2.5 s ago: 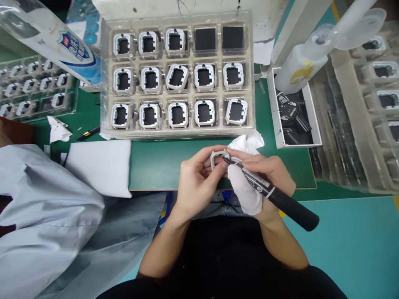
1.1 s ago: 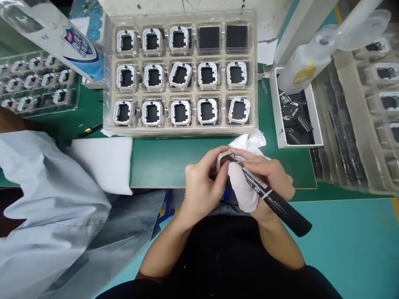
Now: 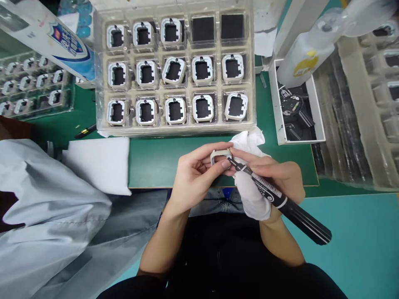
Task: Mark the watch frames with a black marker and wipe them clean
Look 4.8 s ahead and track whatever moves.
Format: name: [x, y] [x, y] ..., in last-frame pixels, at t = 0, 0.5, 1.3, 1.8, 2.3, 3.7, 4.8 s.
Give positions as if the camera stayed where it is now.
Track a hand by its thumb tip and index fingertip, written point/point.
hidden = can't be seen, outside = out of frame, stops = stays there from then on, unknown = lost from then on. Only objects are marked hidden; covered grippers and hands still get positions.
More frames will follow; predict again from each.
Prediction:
black marker: [282, 202] [283, 207] [277, 198] [278, 198] [289, 197] [273, 176] [275, 182]
white wiping cloth: [251, 176] [253, 175] [249, 176] [250, 175] [257, 174] [250, 163] [249, 166]
silver watch frame: [221, 158] [218, 158] [219, 159] [221, 157] [209, 120] [215, 7] hidden
clear plastic tray of watch frames: [174, 71] [174, 71] [174, 71] [174, 71] [174, 71] [174, 71] [165, 47]
left hand: [233, 161]/[232, 144] [230, 164]/[231, 146] [229, 158]/[225, 144] [230, 156]/[227, 143] [234, 119]/[220, 87] [173, 128]/[173, 123] [135, 61]/[145, 93]
right hand: [238, 180]/[249, 175] [245, 187]/[247, 180] [231, 175]/[244, 169] [233, 172]/[246, 169] [259, 169]/[268, 167] [250, 158]/[254, 156] [251, 162]/[257, 158]

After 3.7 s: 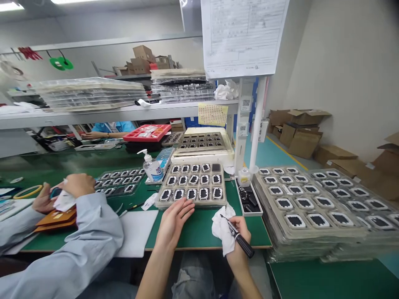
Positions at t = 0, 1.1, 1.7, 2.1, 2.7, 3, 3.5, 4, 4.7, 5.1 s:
clear plastic tray of watch frames: [193, 181] [190, 176] [191, 175] [191, 172] [197, 142] [199, 141] stops
left hand: [184, 204]/[184, 201] [181, 180]/[179, 188] [183, 185]/[185, 193] [182, 181]/[176, 188] [193, 140]/[191, 144] [193, 143]/[195, 149] [197, 144]/[196, 148] [194, 146]/[194, 154] [168, 199]/[166, 193] [168, 195]/[161, 197]

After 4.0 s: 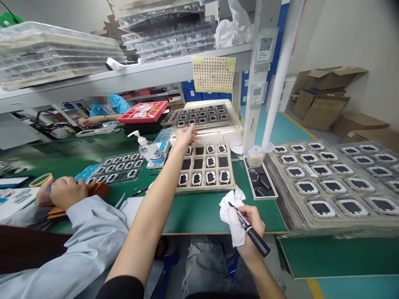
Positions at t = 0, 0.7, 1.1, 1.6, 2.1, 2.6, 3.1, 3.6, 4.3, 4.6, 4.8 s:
black marker: [251, 230] [253, 227] [252, 228] [251, 229] [245, 227] [243, 227] [235, 228] [240, 227] [238, 225] [241, 224] [242, 229]
white wiping cloth: [233, 214] [233, 214] [232, 215] [231, 214] [230, 212] [228, 211] [225, 210] [226, 208] stops
silver watch frame: hidden [170, 179] [167, 180] [207, 203] [213, 206] [214, 208] [215, 210] [217, 211] [217, 223] [222, 236] [226, 238]
left hand: [195, 124]/[197, 134] [172, 184]/[170, 178] [171, 180]/[163, 184] [215, 203]/[215, 196] [220, 204]/[222, 202] [221, 206]/[222, 204] [222, 209]/[222, 211] [223, 211]/[224, 211] [222, 227]/[225, 218] [227, 242]/[230, 223] [228, 244]/[233, 224]
right hand: [232, 213]/[237, 213] [230, 212]/[237, 207] [229, 211]/[237, 205] [232, 210]/[240, 206] [225, 215]/[231, 211] [221, 215]/[228, 211] [218, 217]/[224, 212] [220, 210]/[225, 208] [226, 213]/[228, 204] [231, 212]/[232, 203] [234, 212]/[233, 209]

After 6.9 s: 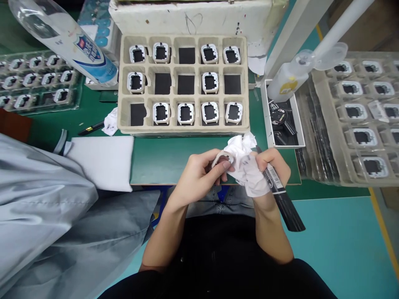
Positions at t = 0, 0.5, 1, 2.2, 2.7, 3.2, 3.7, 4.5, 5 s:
black marker: [281, 193] [271, 192] [258, 191] [266, 191] [314, 192] [304, 189] [274, 189] [298, 182] [398, 138]
white wiping cloth: [246, 163] [242, 162] [238, 160] [242, 160] [266, 166] [260, 165] [250, 162] [266, 158] [290, 145]
silver watch frame: [223, 160] [222, 161] [222, 164] [222, 164] [225, 164] [256, 200] [214, 163] [215, 140] [229, 143]
left hand: [233, 161]/[232, 169] [235, 164]/[233, 172] [235, 165]/[228, 175] [233, 164]/[230, 175] [234, 169]/[238, 168] [257, 194]/[276, 187] [225, 162]/[228, 156] [226, 135]/[227, 130] [237, 140]/[240, 133]
right hand: [246, 161]/[259, 175] [236, 160]/[250, 172] [231, 156]/[243, 172] [236, 157]/[250, 171] [296, 158]/[286, 164] [273, 155]/[284, 160] [264, 163]/[272, 162] [282, 157]/[303, 158] [382, 72]/outside

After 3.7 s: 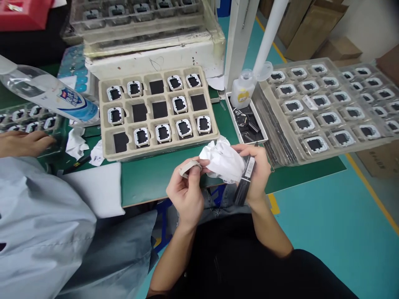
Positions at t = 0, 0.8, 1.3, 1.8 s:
black marker: [245, 179] [252, 168] [300, 122] [289, 79]
white wiping cloth: [223, 161] [224, 154] [243, 140] [248, 134]
silver watch frame: [190, 168] [182, 149] [197, 149] [188, 154]
left hand: [199, 165]/[201, 160] [189, 144]/[192, 139] [202, 145]/[205, 140] [193, 150]/[197, 146]
right hand: [234, 159]/[239, 157] [239, 151]/[248, 149] [273, 84]/[293, 92] [269, 66]/[287, 63]

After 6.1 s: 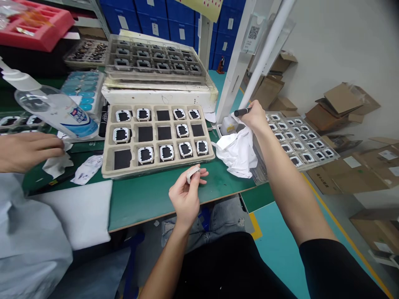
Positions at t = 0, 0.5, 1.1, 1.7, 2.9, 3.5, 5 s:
black marker: hidden [257, 108] [264, 164] [242, 174] [236, 184] [246, 183] [241, 188]
white wiping cloth: hidden [241, 151] [233, 163] [224, 161] [222, 160] [227, 162] [222, 164]
silver watch frame: [193, 174] [194, 173] [193, 173] [218, 184] [216, 182] [219, 183] [210, 174]
left hand: [198, 171]/[200, 167] [199, 170]/[200, 166] [198, 169]/[200, 166] [222, 185]/[227, 179] [216, 180]/[223, 173] [221, 182]/[228, 176] [218, 170]/[218, 175]

